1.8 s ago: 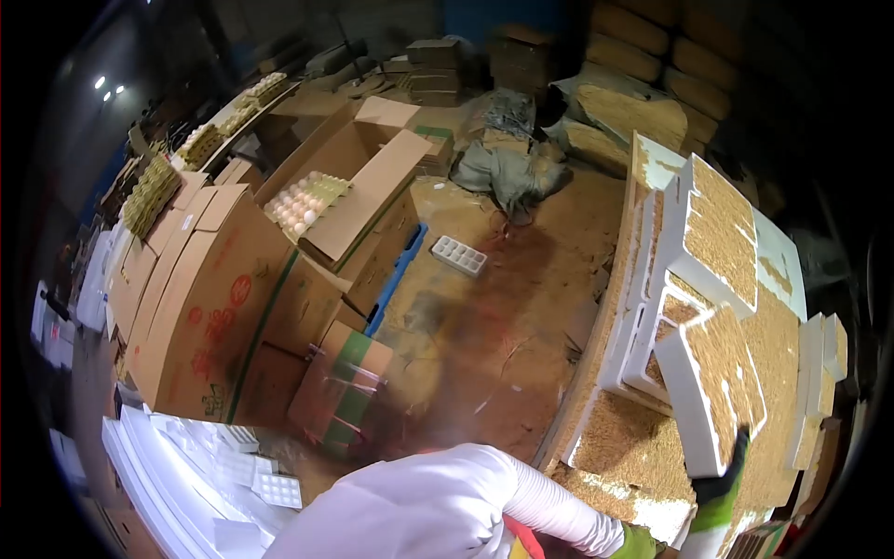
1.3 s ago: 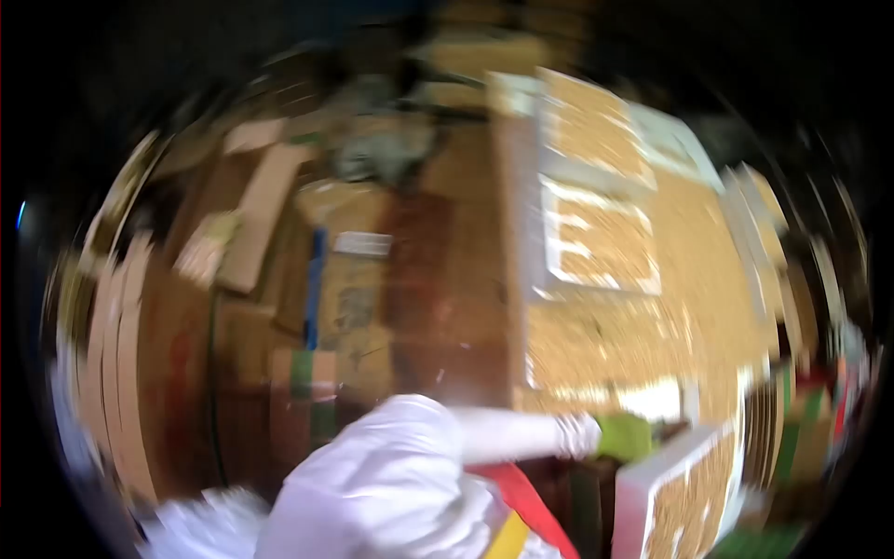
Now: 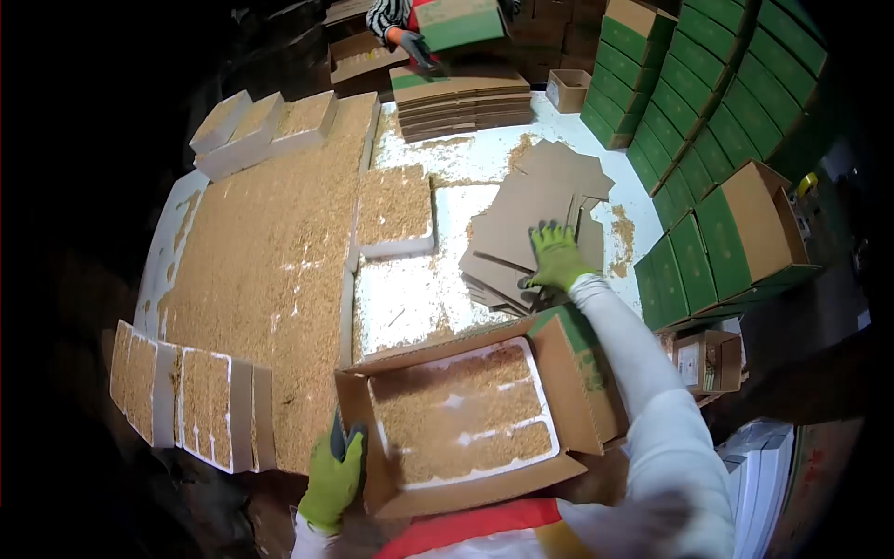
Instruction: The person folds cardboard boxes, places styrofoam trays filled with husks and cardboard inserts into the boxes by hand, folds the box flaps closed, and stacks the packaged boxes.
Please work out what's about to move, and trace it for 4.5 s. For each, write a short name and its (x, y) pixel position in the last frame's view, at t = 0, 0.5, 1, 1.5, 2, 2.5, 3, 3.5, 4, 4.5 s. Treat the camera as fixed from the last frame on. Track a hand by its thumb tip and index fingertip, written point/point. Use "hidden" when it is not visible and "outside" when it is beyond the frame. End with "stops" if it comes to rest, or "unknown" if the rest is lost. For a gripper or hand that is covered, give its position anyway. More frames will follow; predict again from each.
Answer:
green and brown cardboard box: (468, 419) (473, 425) (473, 425) (473, 425) (473, 425) (473, 425) (463, 416) (730, 200) (760, 199) (768, 192)
cardboard insert sheet: (528, 224) (470, 287) (484, 262) (484, 290) (426, 331) (471, 418) (463, 415) (772, 197) (786, 203) (804, 214)
small printed leaflet: hidden hidden hidden (652, 381) (678, 377) (612, 398) hidden hidden hidden hidden
green and brown cardboard box: (594, 370) (594, 370) (594, 370) (594, 370) (594, 370) (594, 370) (594, 370) (594, 370) (594, 370) (498, 399)
left hand: (362, 445)/(357, 422) (419, 308)/(431, 259) (452, 312)/(465, 285) (401, 377)/(439, 349) (343, 435)/(375, 397) (473, 486)/(484, 457) (412, 436)/(378, 405) (694, 226)/(698, 217) (782, 202)/(762, 220) (406, 396)/(370, 382)
right hand: (528, 270)/(537, 233) (593, 316)/(588, 279) (687, 381)/(688, 374) (651, 393)/(658, 387) (678, 381)/(682, 365) (620, 383)/(621, 361) (505, 405)/(543, 350) (853, 273)/(863, 257) (762, 271)/(773, 262) (668, 397)/(679, 360)

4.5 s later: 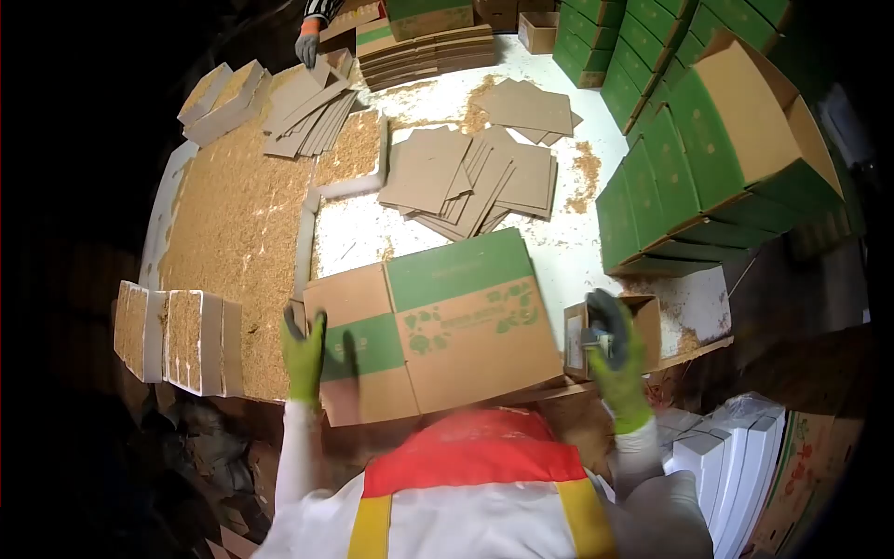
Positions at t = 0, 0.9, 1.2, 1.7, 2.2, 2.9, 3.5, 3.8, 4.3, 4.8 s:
cardboard insert sheet: (780, 142) (835, 169) (835, 169) (835, 169) hidden hidden hidden hidden hidden hidden
green and brown cardboard box: (430, 328) (416, 303) (359, 321) (384, 297) (380, 316) (414, 300) (318, 337) (307, 332) (353, 392) (314, 300)
husk-filled styrofoam tray: (191, 340) (191, 340) (191, 340) (191, 340) (191, 340) (191, 340) (194, 347) (186, 355) (327, 286) (373, 343)
left hand: (322, 313)/(300, 303) (331, 365)/(305, 328) (349, 451)/(353, 399) (305, 370)/(345, 322) (295, 291)/(221, 264) (296, 354)/(291, 338) (288, 326)/(286, 320) (276, 329)/(280, 326) (286, 357)/(280, 327) (284, 348)/(283, 320)
right hand: (584, 338)/(602, 295) (410, 257)/(411, 209) (339, 243)/(341, 217) (417, 458)/(400, 373) (399, 265)/(401, 200) (495, 241)/(493, 216) (213, 312)/(210, 296) (198, 322)/(206, 317) (378, 288)/(396, 265) (407, 372)/(449, 321)

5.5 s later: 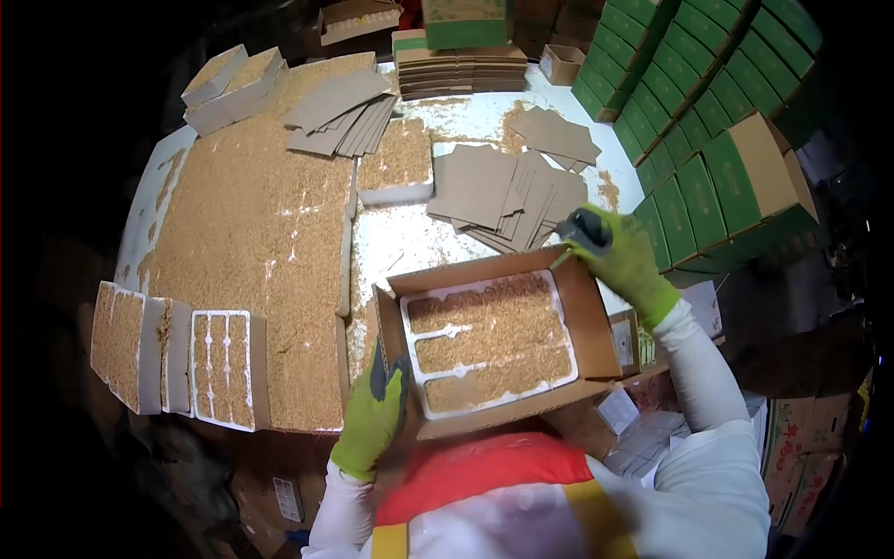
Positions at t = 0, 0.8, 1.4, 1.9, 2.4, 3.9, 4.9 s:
green and brown cardboard box: (489, 342) (496, 340) (496, 340) (496, 340) (494, 328) (780, 155) (780, 155)
cardboard insert sheet: hidden (533, 210) (545, 192) (502, 340) (489, 341) hidden hidden
small printed leaflet: hidden hidden (646, 340) (629, 308) hidden hidden hidden
left hand: (392, 389)/(397, 353) (457, 204)/(471, 178) (466, 192)/(485, 173) (531, 404)/(545, 379) (449, 363)/(406, 318) (542, 151)/(519, 152) (487, 237)/(436, 206)
right hand: (561, 244)/(573, 229) (602, 225)/(593, 208) (655, 338)/(659, 333) (619, 282)/(622, 259) (534, 333)/(557, 283) (733, 249)/(737, 220) (534, 200)/(525, 191)

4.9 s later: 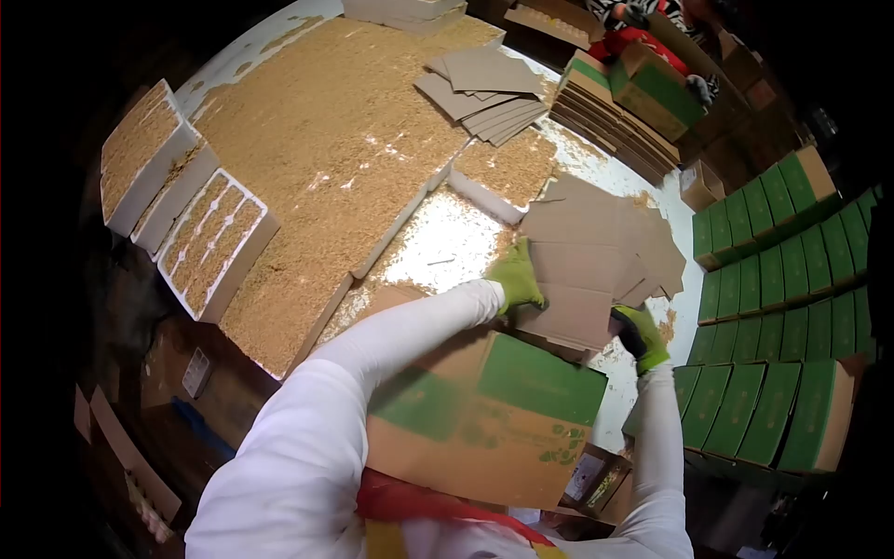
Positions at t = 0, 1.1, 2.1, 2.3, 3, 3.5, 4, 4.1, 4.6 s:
pile of cardboard sheets: (584, 273) (446, 214) stops
green and brown cardboard box: (482, 412) (470, 407) (495, 409) (523, 442) (516, 428) (541, 437) (479, 440) (482, 441) (469, 458)
left hand: (545, 307)/(518, 242) (347, 456)/(346, 387) (453, 491)/(510, 482) (467, 443)/(512, 412) (484, 400)/(410, 341) (408, 495)/(400, 400) (266, 355)/(219, 328) (205, 294)/(194, 302) (193, 297)/(199, 304)
right hand: (612, 307)/(609, 291) (544, 489)/(568, 477) (575, 357)/(589, 306) (636, 448)/(723, 347) (589, 362)/(643, 309) (570, 498)/(593, 462) (563, 431)/(612, 383) (563, 430)/(612, 383) (573, 430)/(616, 388)

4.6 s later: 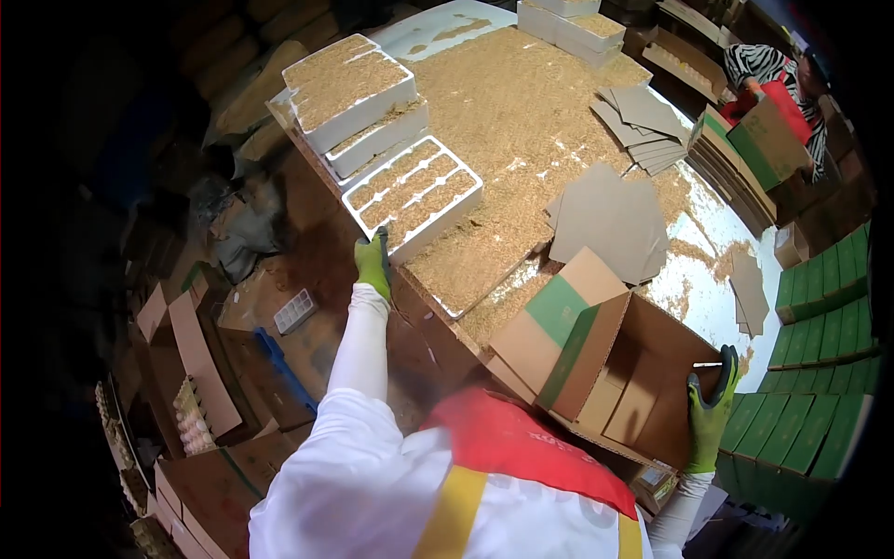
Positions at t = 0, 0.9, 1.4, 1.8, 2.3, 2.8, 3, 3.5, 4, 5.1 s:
green and brown cardboard box: (636, 384) (643, 450) (611, 339) (638, 397) (638, 397) (638, 397) (638, 397) (638, 397) (643, 390) hidden
husk-filled styrofoam tray: (413, 196) (690, 347) (668, 404) (627, 395) (621, 394) (621, 394) (621, 394) (621, 394) hidden hidden
cardboard insert sheet: hidden hidden hidden (633, 226) (624, 226) (661, 179) (698, 229) (681, 433) hidden hidden
small printed leaflet: hidden hidden hidden hidden hidden (666, 480) (671, 483) (713, 455) hidden hidden
left hand: (381, 227)/(381, 235) (628, 317)/(635, 300) (611, 364)/(624, 324) (599, 312)/(600, 293) (584, 235)/(604, 192) (616, 184)/(628, 169) (651, 232)/(677, 219) (620, 440)/(639, 443) (623, 392)/(637, 342) unknown
right hand: (697, 381)/(729, 349) (758, 400)/(759, 365) (716, 445)/(740, 417) (664, 423)/(684, 419) (719, 484)/(724, 486) (671, 485)/(677, 485) (682, 491)/(683, 493) (705, 446)/(727, 427) (664, 428)/(691, 420) unknown

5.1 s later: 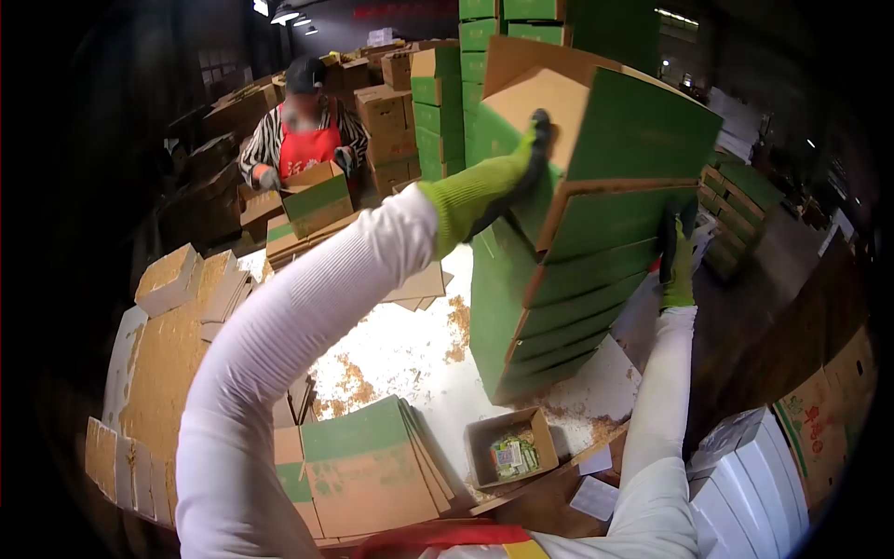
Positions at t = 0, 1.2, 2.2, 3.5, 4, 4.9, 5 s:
green and brown cardboard box: (601, 119) (580, 133) stops
green and brown cardboard box: (352, 472) (244, 481) (270, 488) (262, 504) (277, 485) (278, 549) (278, 549)
husk-filled styrofoam tray: (218, 511) (218, 511) (218, 511) (218, 511) (219, 507) (274, 473) (276, 480)
left hand: (546, 140)/(530, 133) (226, 466)/(203, 421) (260, 473)/(266, 453) (257, 513)/(246, 499) (212, 515)/(218, 525) (211, 475)/(208, 454) (215, 483)/(206, 459)
right hand: (667, 211)/(672, 196) (285, 438)/(298, 407) (330, 519)/(299, 470) (326, 451)/(322, 410) (322, 445)/(313, 402) (301, 460)/(322, 414) (301, 467)/(322, 426)

